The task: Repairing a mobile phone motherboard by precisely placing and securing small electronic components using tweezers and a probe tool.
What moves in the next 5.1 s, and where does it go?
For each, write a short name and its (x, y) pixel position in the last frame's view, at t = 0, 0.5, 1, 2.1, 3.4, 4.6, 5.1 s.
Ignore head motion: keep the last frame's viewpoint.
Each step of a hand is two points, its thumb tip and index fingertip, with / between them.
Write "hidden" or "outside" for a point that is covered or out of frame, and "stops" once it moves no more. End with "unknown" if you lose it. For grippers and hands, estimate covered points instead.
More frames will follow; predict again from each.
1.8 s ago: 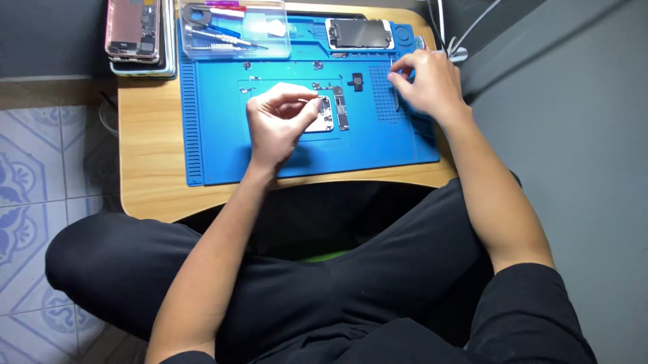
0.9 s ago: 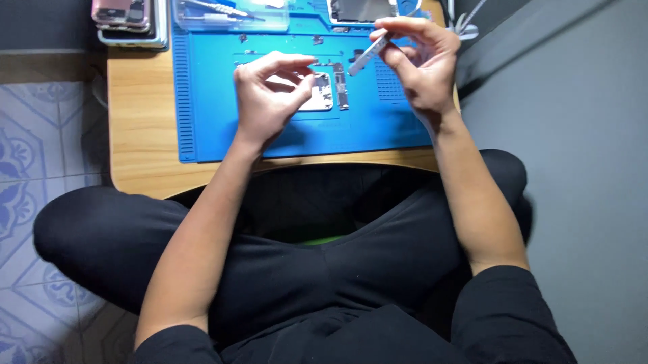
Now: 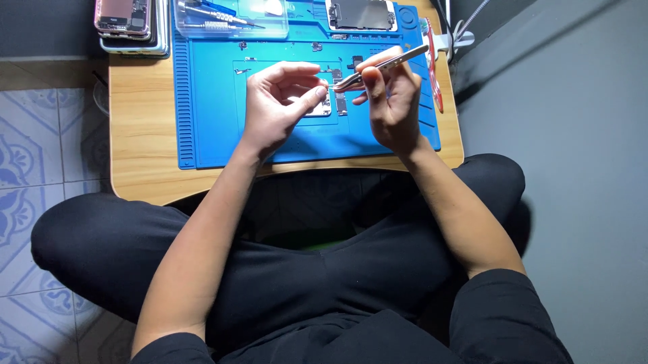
curved metal tweezers: (383, 66) (379, 50) (384, 80) (374, 152) (370, 134) (319, 130) (319, 132)
left hand: (324, 93)/(319, 70) (293, 73)/(291, 61) (303, 79)/(305, 74) (307, 82)/(308, 78) (313, 84)/(309, 79) (282, 91)/(282, 79) (284, 90)/(284, 80)
right hand: (365, 73)/(360, 67) (366, 53)/(364, 51) (368, 81)/(364, 81) (361, 150)/(360, 150) (357, 132)/(355, 135) (305, 134)/(305, 131) (305, 135)/(305, 130)

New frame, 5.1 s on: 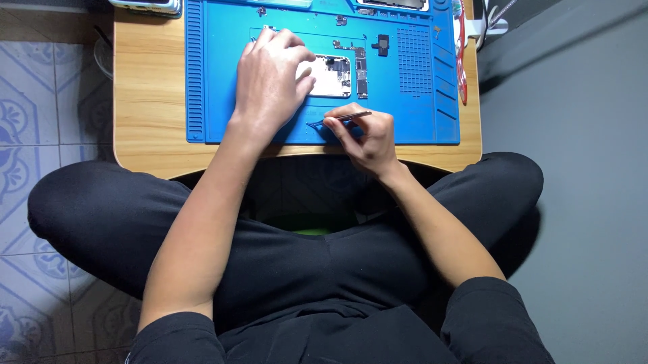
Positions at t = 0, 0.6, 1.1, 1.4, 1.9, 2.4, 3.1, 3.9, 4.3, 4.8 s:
curved metal tweezers: (341, 119) (388, 94) (368, 94) (367, 91) (369, 93) (377, 98) (414, 63) (365, 76) (341, 88) (328, 102)
left hand: (307, 71)/(307, 59) (312, 75)/(311, 62) (327, 85)/(319, 74) (327, 84)/(318, 75) (327, 84)/(319, 76) (341, 62)/(326, 69) (325, 57)/(333, 49) (327, 76)/(334, 51) (309, 69)/(315, 46) (287, 102)/(291, 98)
right hand: (327, 122)/(327, 117) (366, 91)/(365, 87) (356, 86)/(357, 83) (355, 85)/(356, 79) (354, 85)/(355, 78) (359, 89)/(363, 83) (396, 60)/(392, 58) (338, 79)/(339, 75) (329, 91)/(331, 89) (324, 106)/(327, 102)

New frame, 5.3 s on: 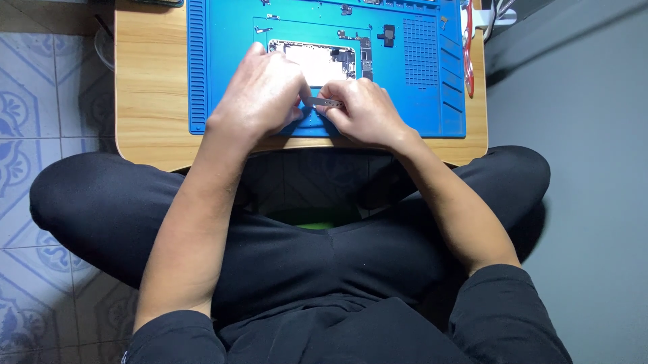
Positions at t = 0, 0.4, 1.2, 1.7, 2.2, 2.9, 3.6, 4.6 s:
curved metal tweezers: (328, 103) (323, 104) (325, 106) (329, 103) (448, 33) (433, 30) (427, 50) (427, 50)
left hand: (296, 110)/(302, 95) (292, 113)/(300, 96) (289, 115)/(297, 99) (286, 113)/(294, 101) (323, 78)/(321, 64) (330, 89)/(333, 72) (326, 87)/(326, 73) (327, 82)/(336, 69)
right hand: (322, 107)/(328, 107) (328, 106)/(326, 99) (328, 106)/(320, 103) (340, 108)/(324, 100) (447, 16)/(432, 49) (433, 32)/(437, 24) outside outside

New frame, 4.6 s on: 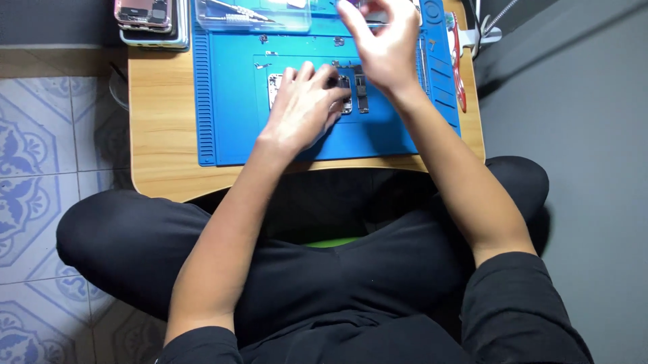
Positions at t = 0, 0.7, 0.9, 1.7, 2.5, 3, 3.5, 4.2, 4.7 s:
blue precision screwdriver: hidden (366, 108) (370, 96) (368, 85) (368, 83) (366, 87) (366, 90) (366, 86) (371, 77)
left hand: (337, 103)/(345, 90) (341, 112)/(341, 104) stops
right hand: (342, 6)/(350, 9) (358, 118)/(372, 96) (361, 108)/(377, 80) (359, 92)/(380, 71) (358, 89)/(374, 78) (358, 95)/(368, 79) (367, 93)/(366, 81) (370, 89)/(364, 68) (366, 80)/(365, 60)

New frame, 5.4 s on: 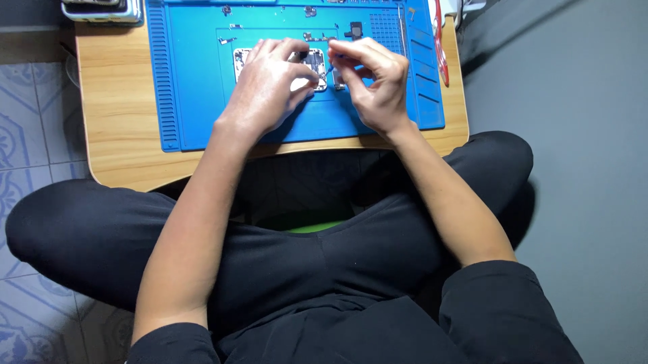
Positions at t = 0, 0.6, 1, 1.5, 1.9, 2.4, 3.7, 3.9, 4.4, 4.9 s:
right hand: (336, 65)/(327, 44) (333, 61)/(323, 45) (329, 61)/(323, 46) (322, 64)/(319, 47) (329, 67)/(316, 48) (325, 55)/(323, 34) (331, 61)/(321, 37) (317, 64)/(316, 48) (327, 60)/(320, 40) (332, 62)/(323, 34)

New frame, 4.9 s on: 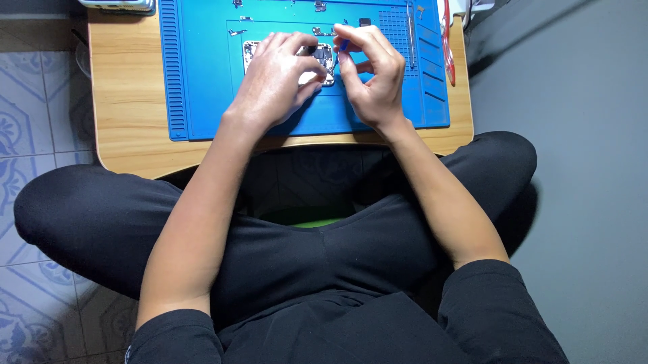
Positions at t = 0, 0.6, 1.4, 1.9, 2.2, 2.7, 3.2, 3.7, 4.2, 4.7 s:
blue precision screwdriver: (342, 48) (342, 46) (352, 42) (350, 41) (351, 41) (369, 36) (367, 36) (341, 15) outside hidden
left hand: (316, 84)/(317, 78) (316, 82)/(317, 76) (327, 83)/(323, 76) (327, 79)/(322, 77) (328, 75)/(322, 75) (325, 63)/(325, 65) (321, 67)/(321, 68) (322, 71)/(320, 75) (323, 74)/(322, 75) (320, 61)/(315, 61)
right hand: (341, 55)/(333, 26) (335, 57)/(337, 19) (341, 55)/(353, 13) (339, 55)/(351, 13) (338, 54)/(352, 13) (370, 37)/(383, 19) (367, 40)/(382, 37) (355, 30)/(355, 22) outside outside

